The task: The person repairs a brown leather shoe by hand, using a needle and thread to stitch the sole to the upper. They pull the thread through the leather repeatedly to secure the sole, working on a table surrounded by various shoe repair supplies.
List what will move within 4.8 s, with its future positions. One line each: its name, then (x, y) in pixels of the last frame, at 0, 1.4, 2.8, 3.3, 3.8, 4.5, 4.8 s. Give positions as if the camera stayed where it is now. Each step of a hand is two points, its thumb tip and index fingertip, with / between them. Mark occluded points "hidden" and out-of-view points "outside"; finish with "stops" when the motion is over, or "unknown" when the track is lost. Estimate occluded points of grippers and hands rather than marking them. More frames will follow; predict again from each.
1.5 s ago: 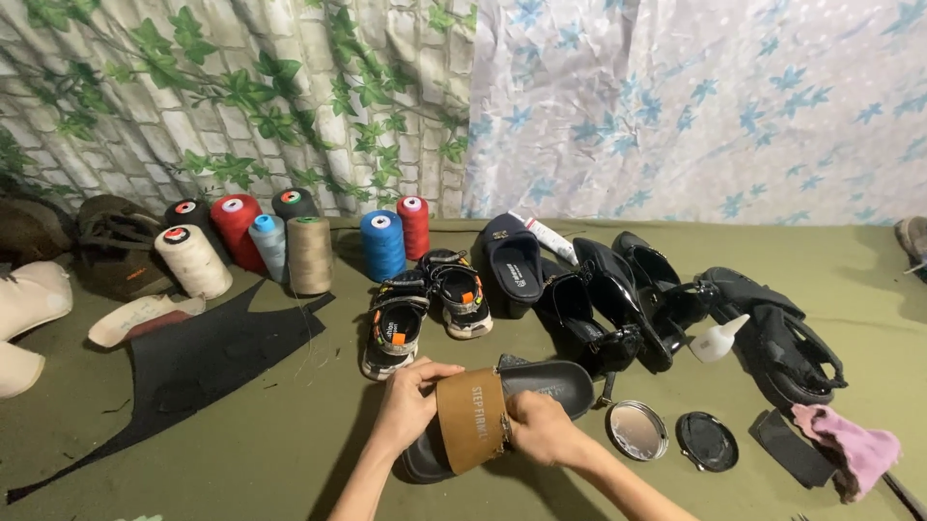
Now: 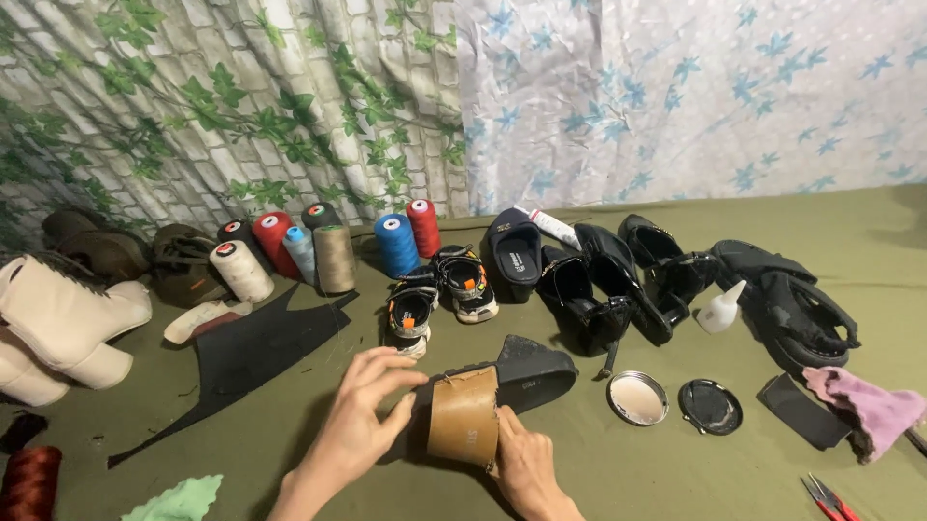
stitching awl needle: (448, 381) (441, 382) hidden hidden (437, 394) stops
thin sewing thread: hidden (439, 376) hidden hidden (431, 392) (419, 390) (405, 392)
left hand: (411, 400)/(426, 385) (435, 372)/(430, 372) (438, 376)/(436, 391) (431, 399)/(427, 409) (424, 391)/(425, 390) (408, 389)/(415, 389) (387, 393)/(387, 401)
right hand: (490, 452)/(491, 418) (489, 452)/(490, 427) (482, 463)/(488, 445) (482, 463)/(487, 442) (492, 465)/(492, 449) (480, 461)/(487, 446) (491, 462)/(494, 449)

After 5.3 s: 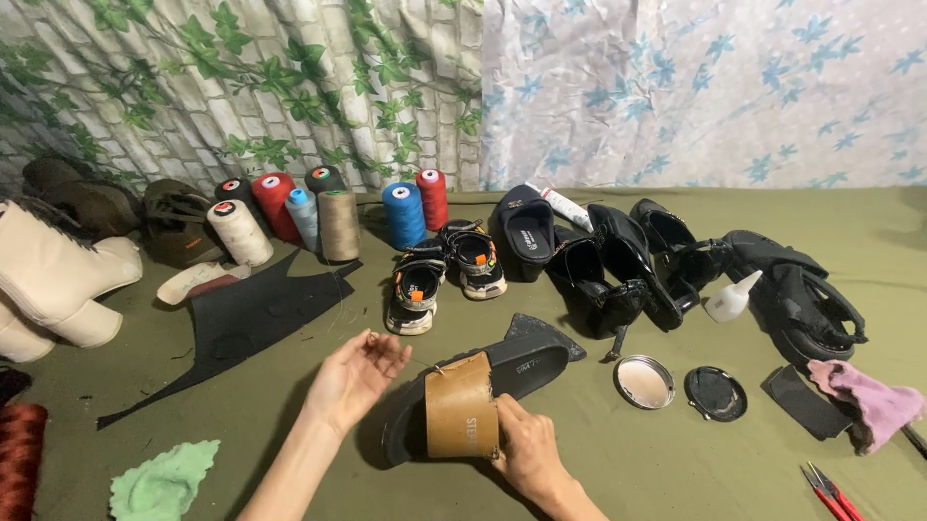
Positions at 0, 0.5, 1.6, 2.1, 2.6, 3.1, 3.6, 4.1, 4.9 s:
stitching awl needle: (439, 370) (437, 370) (434, 372) (432, 371) (436, 367) (435, 370) (431, 362) (428, 356) (428, 354)
left hand: (368, 333)/(372, 338) (408, 359)/(410, 365) (424, 374)/(425, 377) (424, 372)/(420, 369) (417, 374)/(423, 376) (411, 416)/(422, 370) (413, 391)/(415, 369) (416, 383)/(417, 363) (411, 382)/(416, 362)
right hand: (494, 441)/(498, 428) (499, 445)/(503, 428) (485, 439)/(492, 427) (489, 440)/(497, 428) (488, 431)/(499, 426) (495, 426)/(483, 417) (488, 419)/(501, 421) (483, 422)/(495, 421) (479, 419)/(495, 420)

